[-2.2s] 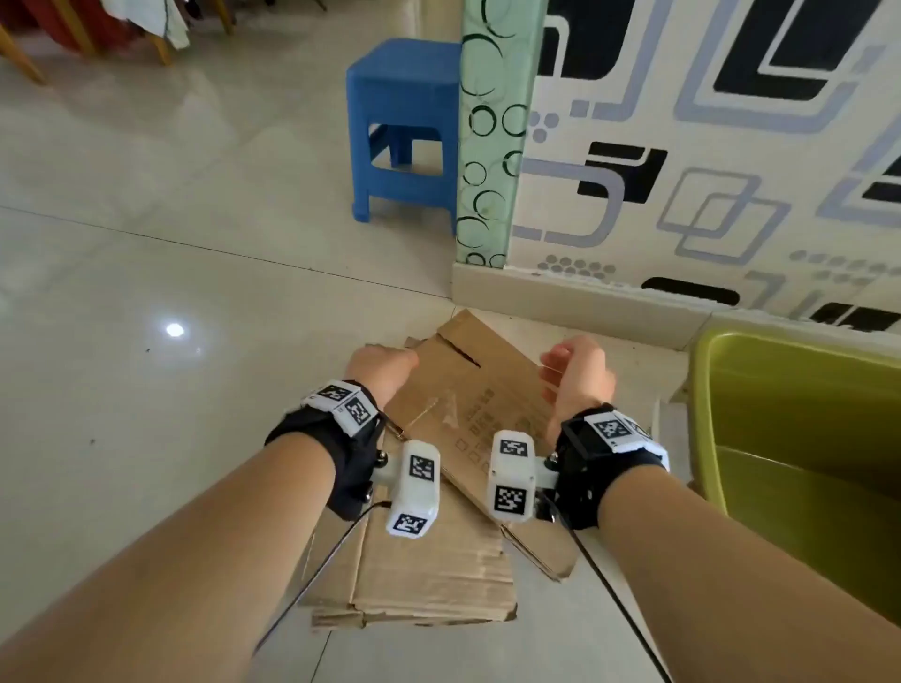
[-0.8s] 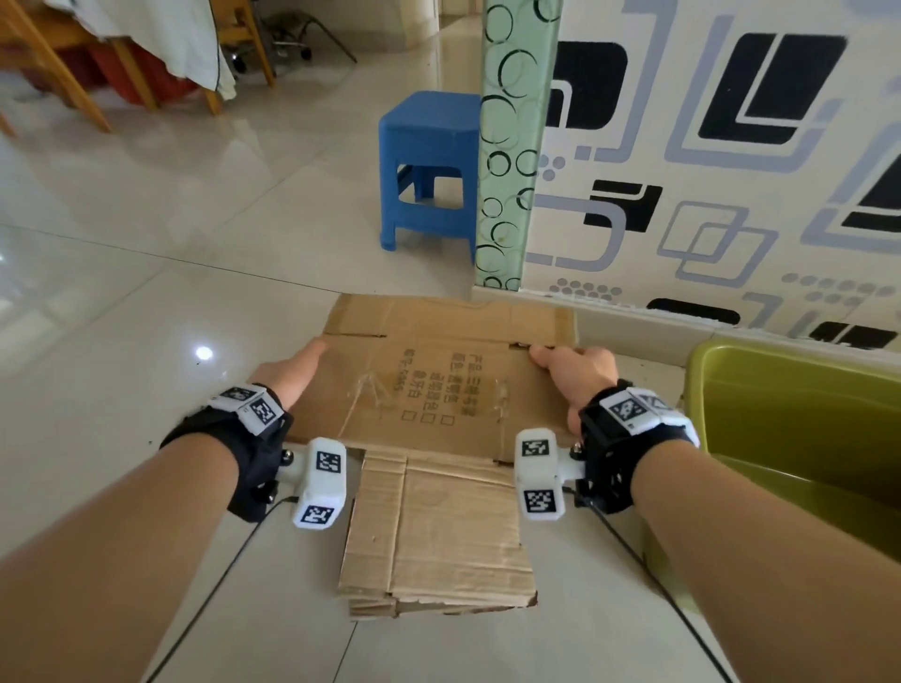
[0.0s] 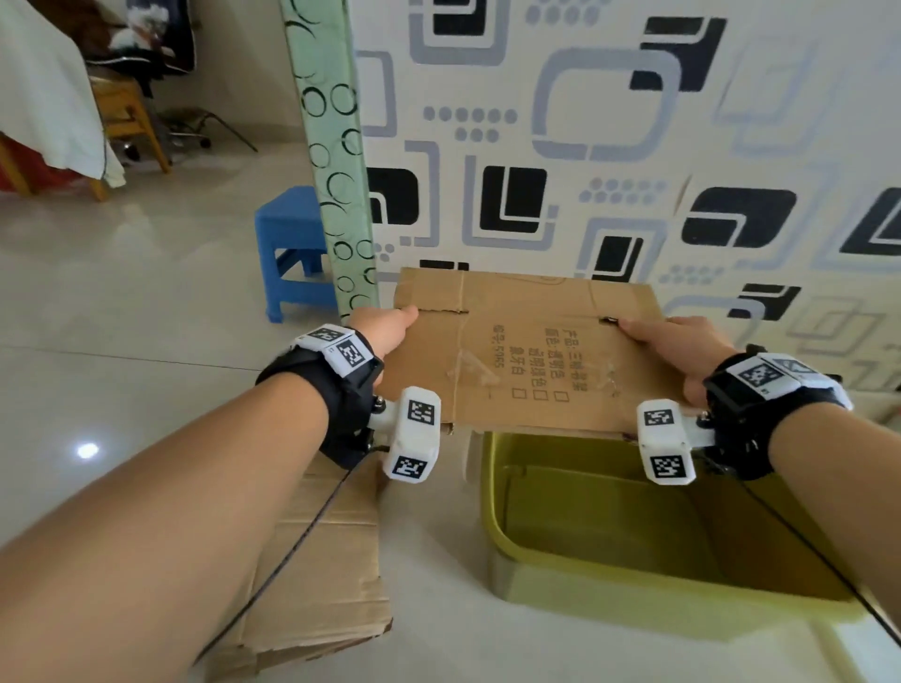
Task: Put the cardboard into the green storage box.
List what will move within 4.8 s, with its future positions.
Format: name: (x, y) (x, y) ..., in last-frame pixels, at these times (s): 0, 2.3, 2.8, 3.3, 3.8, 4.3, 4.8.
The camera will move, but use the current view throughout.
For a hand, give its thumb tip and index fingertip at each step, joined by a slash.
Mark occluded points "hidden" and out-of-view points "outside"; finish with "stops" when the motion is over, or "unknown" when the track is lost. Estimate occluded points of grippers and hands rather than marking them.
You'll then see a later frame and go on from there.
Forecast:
cardboard with printed text and tape: (532, 352) (601, 538) (604, 536) (613, 520) stops
plain creased cardboard: (313, 563) (313, 563) (313, 563) (313, 563) (313, 563) (300, 524) (286, 461)
left hand: (416, 302)/(389, 320) (538, 545)/(531, 512) (555, 512)/(536, 498) (464, 318)/(467, 320) (229, 408)/(219, 420) (263, 488)/(251, 493) (222, 431)/(189, 436)
right hand: (609, 324)/(625, 339) (661, 574)/(662, 542) (646, 570)/(655, 534) (544, 360)/(572, 372) (348, 380)/(357, 397) (337, 494)/(369, 493) (297, 432)/(349, 421)

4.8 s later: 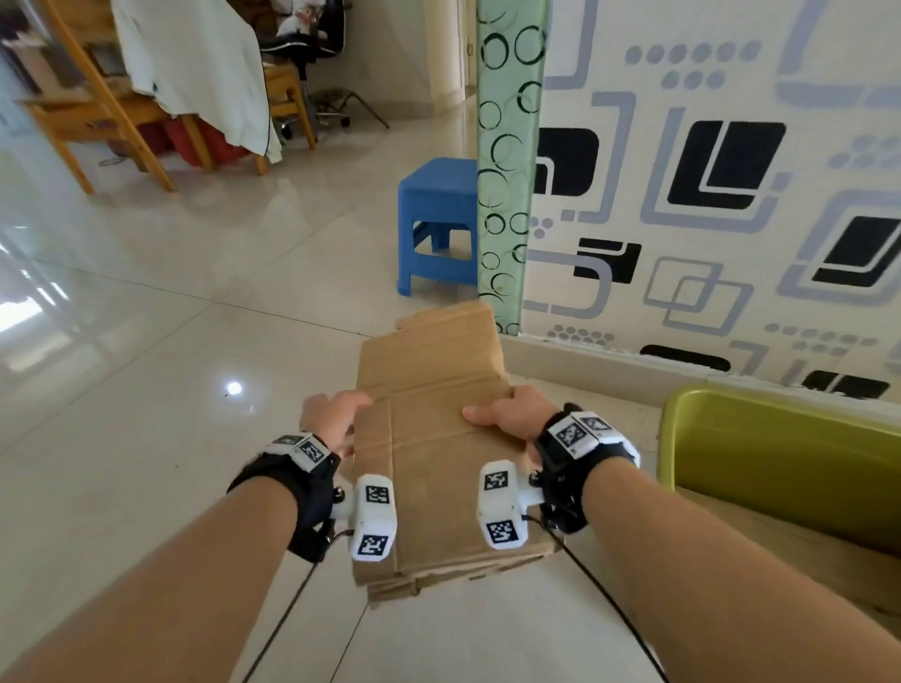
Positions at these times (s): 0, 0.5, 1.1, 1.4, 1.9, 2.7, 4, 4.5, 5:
plain creased cardboard: (436, 444) (612, 341) outside outside (883, 599) (833, 598) (805, 612) (823, 613) (805, 576)
left hand: (371, 400)/(339, 399) (535, 190)/(459, 173) (869, 405)/(775, 390) (783, 422)/(714, 392) (815, 491)/(801, 452) (764, 546)/(750, 472) (696, 527)/(680, 477) (732, 531)/(685, 489) (640, 288)/(631, 292)
right hand: (448, 416)/(488, 408) (662, 288)/(653, 256) outside outside/(896, 398) (876, 540)/(840, 470) (874, 606)/(840, 513) outside/(855, 531) outside/(867, 530) (805, 381)/(807, 383)

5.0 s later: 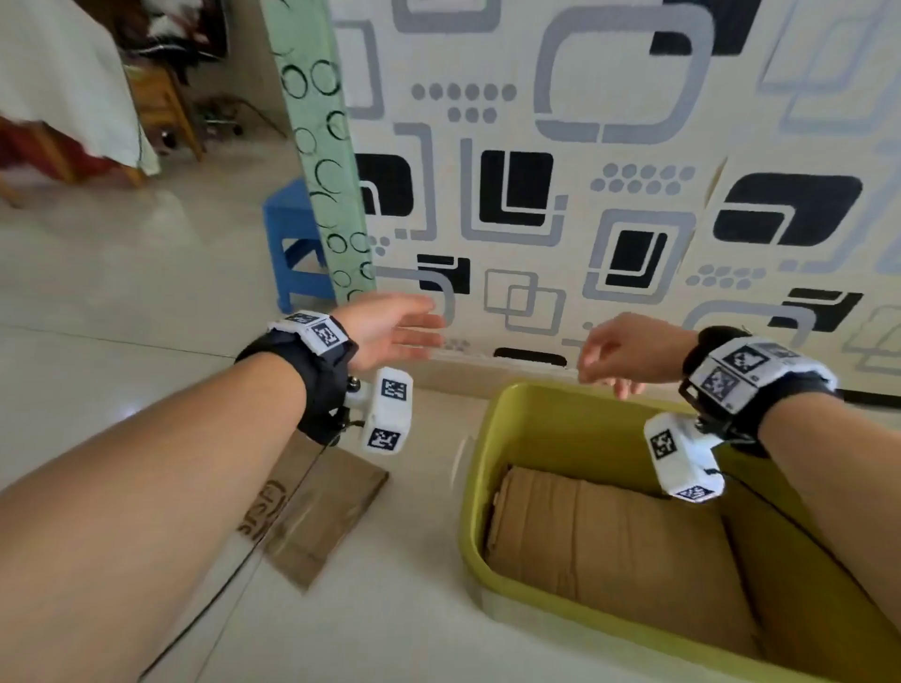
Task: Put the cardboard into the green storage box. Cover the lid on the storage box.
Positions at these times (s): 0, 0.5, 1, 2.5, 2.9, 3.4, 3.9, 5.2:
cardboard with SF logo: (313, 507) (313, 507) (283, 500) (676, 524) (647, 534) (640, 567) (637, 568) (630, 587)
left hand: (437, 306)/(439, 309) (191, 422)/(208, 423) (242, 457)/(228, 459) (561, 447)/(549, 407) (551, 459)/(535, 427) (561, 454)/(552, 458) (580, 485)/(582, 499) (659, 441)/(650, 456)
right hand: (578, 377)/(582, 379) (366, 378)/(366, 382) (361, 476)/(362, 490) (754, 461)/(761, 466) (719, 482)/(729, 494) (705, 499)/(723, 514) (671, 543)/(696, 560) outside

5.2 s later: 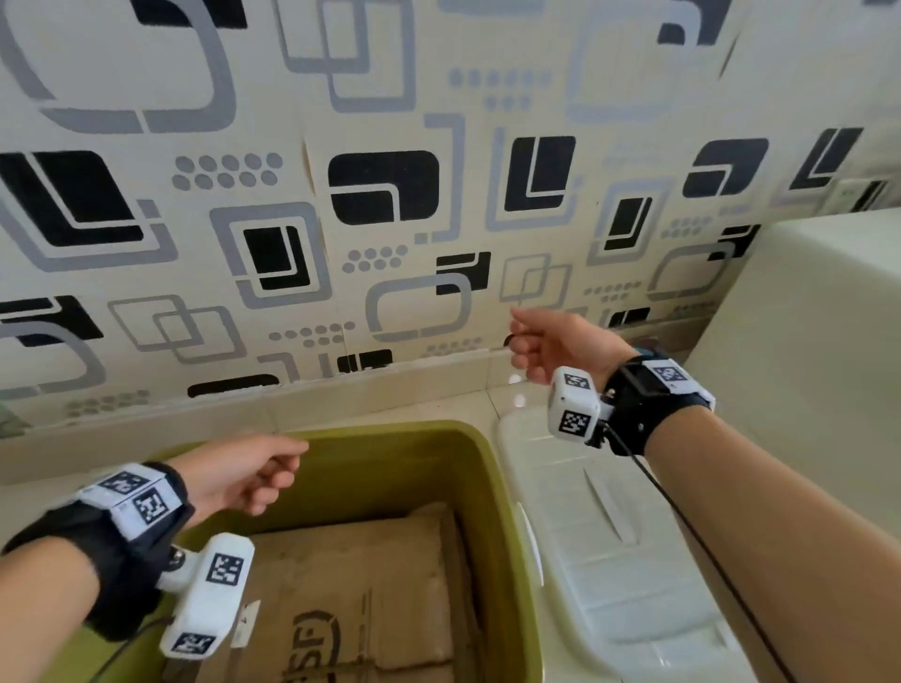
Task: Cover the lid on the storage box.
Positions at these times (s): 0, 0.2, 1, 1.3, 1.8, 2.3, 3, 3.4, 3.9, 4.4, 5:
white plastic lid: (612, 514) (612, 514) (613, 508) (617, 508) (608, 480) (482, 410) (247, 598) (279, 594) (308, 584) (322, 575) (313, 575)
left hand: (310, 449)/(296, 471) (331, 428)/(321, 454) (463, 369)/(461, 382) (471, 371)/(469, 384) (464, 364)/(463, 377) (241, 262)/(271, 287) (73, 485)/(79, 483) (120, 523)/(117, 509) (135, 531)/(139, 509) (139, 561)/(110, 575) (129, 570)/(105, 584)
right hand: (507, 316)/(517, 331) (586, 410)/(586, 418) (604, 491)/(614, 484) (604, 497)/(617, 493) (587, 455)/(610, 459) (466, 376)/(482, 355) (223, 608)/(224, 552) (256, 587)/(255, 543) (284, 582)/(282, 547) (368, 453)/(385, 427) (466, 523)/(515, 502)

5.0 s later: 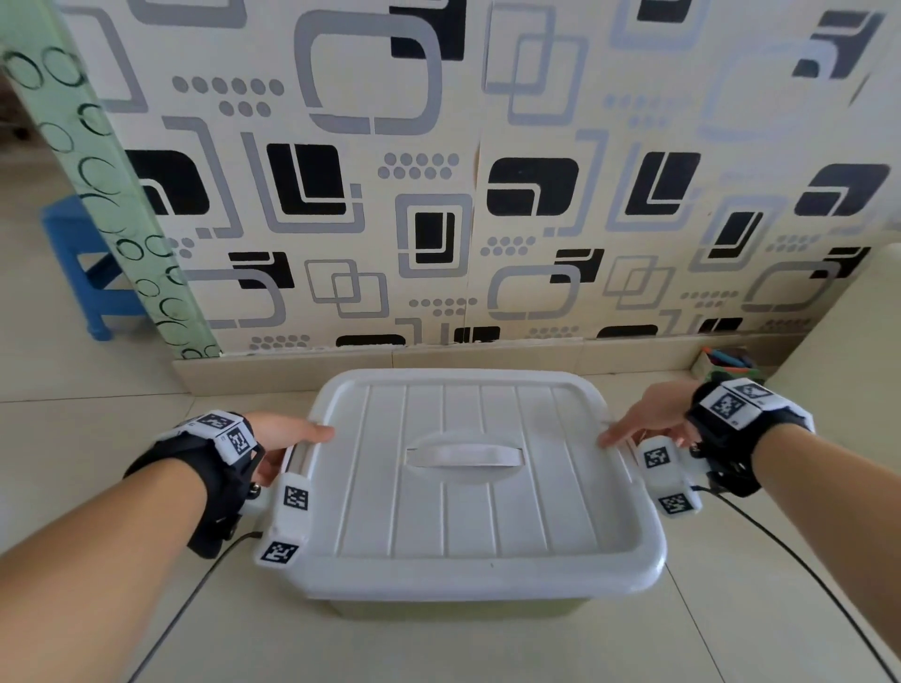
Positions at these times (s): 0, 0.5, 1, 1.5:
white plastic lid: (467, 476) (454, 464) stops
green storage box: (462, 607) (450, 589) stops
left hand: (334, 451)/(306, 463) (325, 437)/(288, 453) (322, 434)/(286, 446) (317, 424)/(275, 416)
right hand: (592, 454)/(629, 449) (576, 420)/(603, 423) (576, 427)/(598, 418) (567, 383)/(589, 378)

